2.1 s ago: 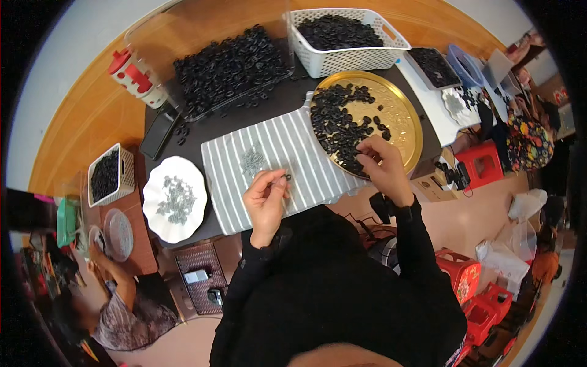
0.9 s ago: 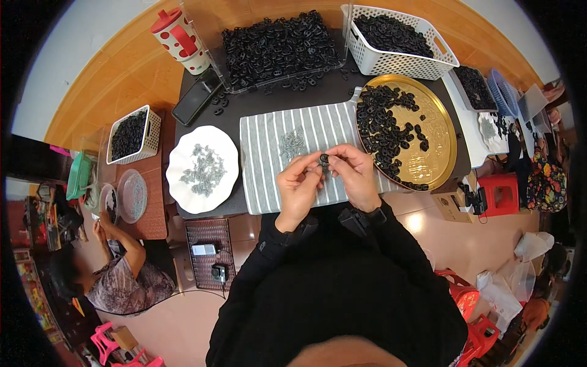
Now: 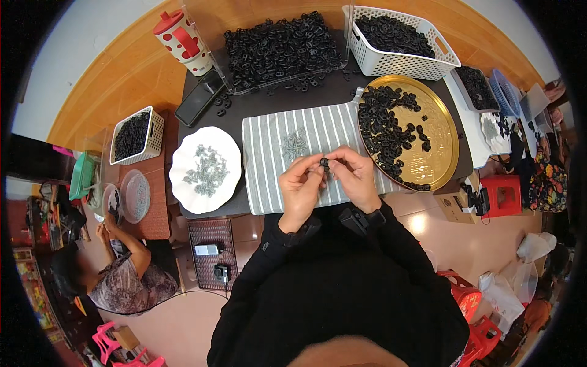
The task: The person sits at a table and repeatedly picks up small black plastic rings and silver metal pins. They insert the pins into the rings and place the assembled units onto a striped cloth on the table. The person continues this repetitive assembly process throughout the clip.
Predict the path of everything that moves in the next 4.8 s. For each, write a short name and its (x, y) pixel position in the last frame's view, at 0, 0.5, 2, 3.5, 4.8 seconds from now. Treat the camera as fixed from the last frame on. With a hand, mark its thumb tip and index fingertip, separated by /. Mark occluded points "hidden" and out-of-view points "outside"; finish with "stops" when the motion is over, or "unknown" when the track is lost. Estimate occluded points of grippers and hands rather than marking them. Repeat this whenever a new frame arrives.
black oval plastic ring: hidden hidden hidden (347, 181) (324, 176)
left hand: (321, 168)/(323, 154) (321, 169)/(321, 154) (330, 172)/(332, 156) (322, 177)/(324, 168) (291, 173)/(292, 164)
right hand: (331, 162)/(327, 159) (328, 169)/(326, 156) (410, 67)/(400, 65) (355, 182)/(350, 179) (399, 166)/(397, 160)

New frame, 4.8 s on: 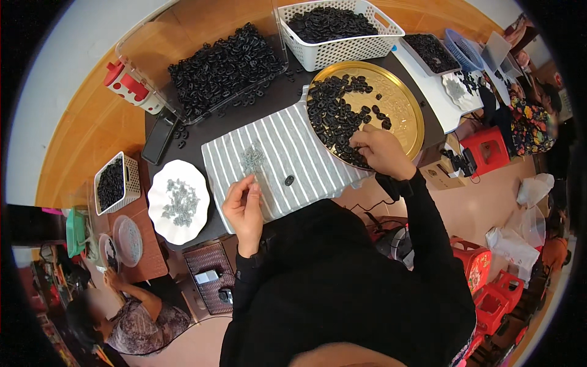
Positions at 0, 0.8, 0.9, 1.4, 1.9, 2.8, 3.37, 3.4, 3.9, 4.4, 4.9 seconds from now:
small black plastic insert: hidden (273, 187) (268, 189) (258, 191) (256, 189) (281, 182) (280, 182) (280, 182) (278, 179) stops
left hand: (256, 186)/(255, 177) (279, 193)/(275, 185) (272, 195)/(270, 190) (260, 196)/(257, 198) (254, 191)/(251, 193) (277, 185)/(273, 174) (278, 186)/(275, 174) (278, 186)/(275, 174) (277, 184)/(275, 174) (273, 180)/(270, 168) (272, 180)/(268, 167)
right hand: (364, 151)/(360, 146) (279, 185)/(276, 182) (272, 187)/(269, 185) (269, 177)/(266, 173) (277, 176)/(273, 177) (286, 175)/(285, 177) (284, 177)/(286, 178) (285, 177)/(286, 178) (285, 178)/(274, 162) (300, 191)/(295, 187) (309, 162)/(302, 157)

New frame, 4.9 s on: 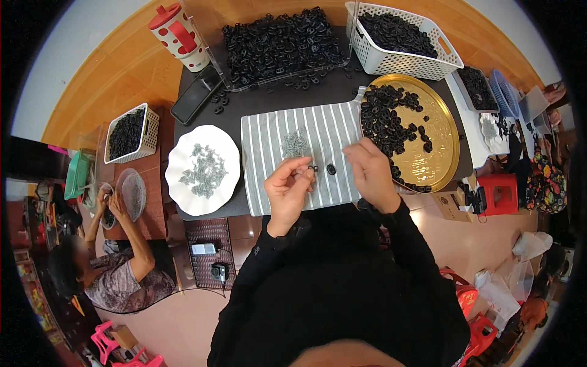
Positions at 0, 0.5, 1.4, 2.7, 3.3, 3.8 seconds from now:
black oval plastic ring: (331, 169) (337, 164) (326, 160) (324, 162) (324, 168) (351, 172)
left hand: (309, 172)/(309, 158) (314, 171)/(314, 156) (324, 170)/(327, 153) (320, 170)/(321, 155) (320, 175)/(321, 162) (323, 173)/(322, 152)
right hand: (351, 163)/(345, 157) (343, 166)/(341, 163) (335, 159)/(330, 156) (329, 170)/(326, 156) (331, 174)/(328, 162) (355, 180)/(350, 168)

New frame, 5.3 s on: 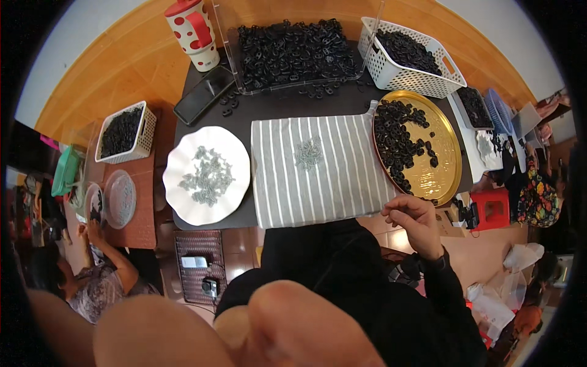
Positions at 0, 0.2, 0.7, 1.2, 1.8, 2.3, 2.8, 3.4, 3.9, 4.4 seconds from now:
right hand: (395, 214)/(389, 206) (394, 214)/(388, 204) (391, 217)/(385, 210) (390, 221)/(384, 214) (391, 218)/(385, 211) (386, 218)/(380, 210) (440, 196)/(442, 190) (418, 197)/(419, 188) (417, 193)/(417, 187) (416, 176)/(417, 172)

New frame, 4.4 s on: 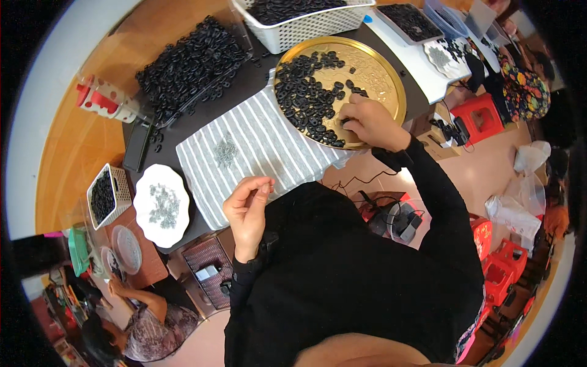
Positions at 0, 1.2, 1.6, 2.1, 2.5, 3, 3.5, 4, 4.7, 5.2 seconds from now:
small black plastic insert: hidden (350, 128) (350, 128) (350, 128) (354, 128) (347, 126) (266, 178) (263, 174) stops
left hand: (267, 186)/(270, 180) (232, 190)/(231, 183) (231, 189)/(224, 176) (225, 185)/(223, 172) (234, 183)/(227, 170) (270, 182)/(267, 170) (261, 179)/(263, 170) (256, 174)/(247, 157) (254, 174)/(247, 164) (253, 178)/(249, 167)
right hand: (349, 123)/(349, 117) (246, 163)/(246, 159) (243, 162)/(245, 159) (292, 156)/(289, 152) (366, 126)/(360, 122) (354, 130)/(351, 127) (273, 178)/(269, 177) (263, 164)/(261, 165) (260, 170)/(262, 169) (264, 175)/(261, 174)

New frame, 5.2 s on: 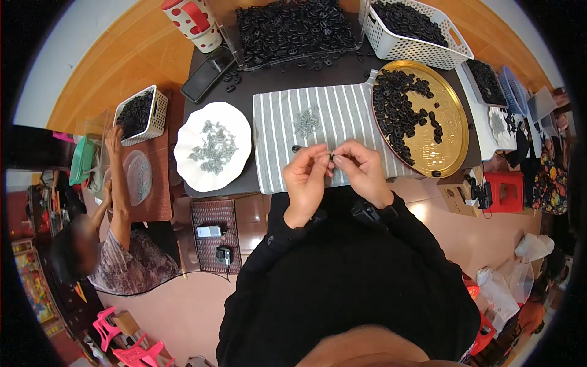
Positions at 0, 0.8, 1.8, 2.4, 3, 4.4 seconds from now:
black oval plastic ring: (296, 149) (297, 148) (337, 147) (340, 146) (342, 144) (337, 149)
small black plastic insert: (331, 157) (287, 167) (314, 160) (319, 158) (340, 159) hidden
left hand: (325, 158)/(326, 146) (280, 170)/(275, 159) (306, 163)/(304, 151) (312, 160)/(311, 150) (334, 159)/(334, 143) (330, 155)/(334, 143)
right hand: (336, 159)/(334, 158) (304, 152)/(306, 151) (343, 154)/(345, 148) (344, 152)/(343, 149) (349, 144)/(347, 140) (342, 157)/(340, 143)

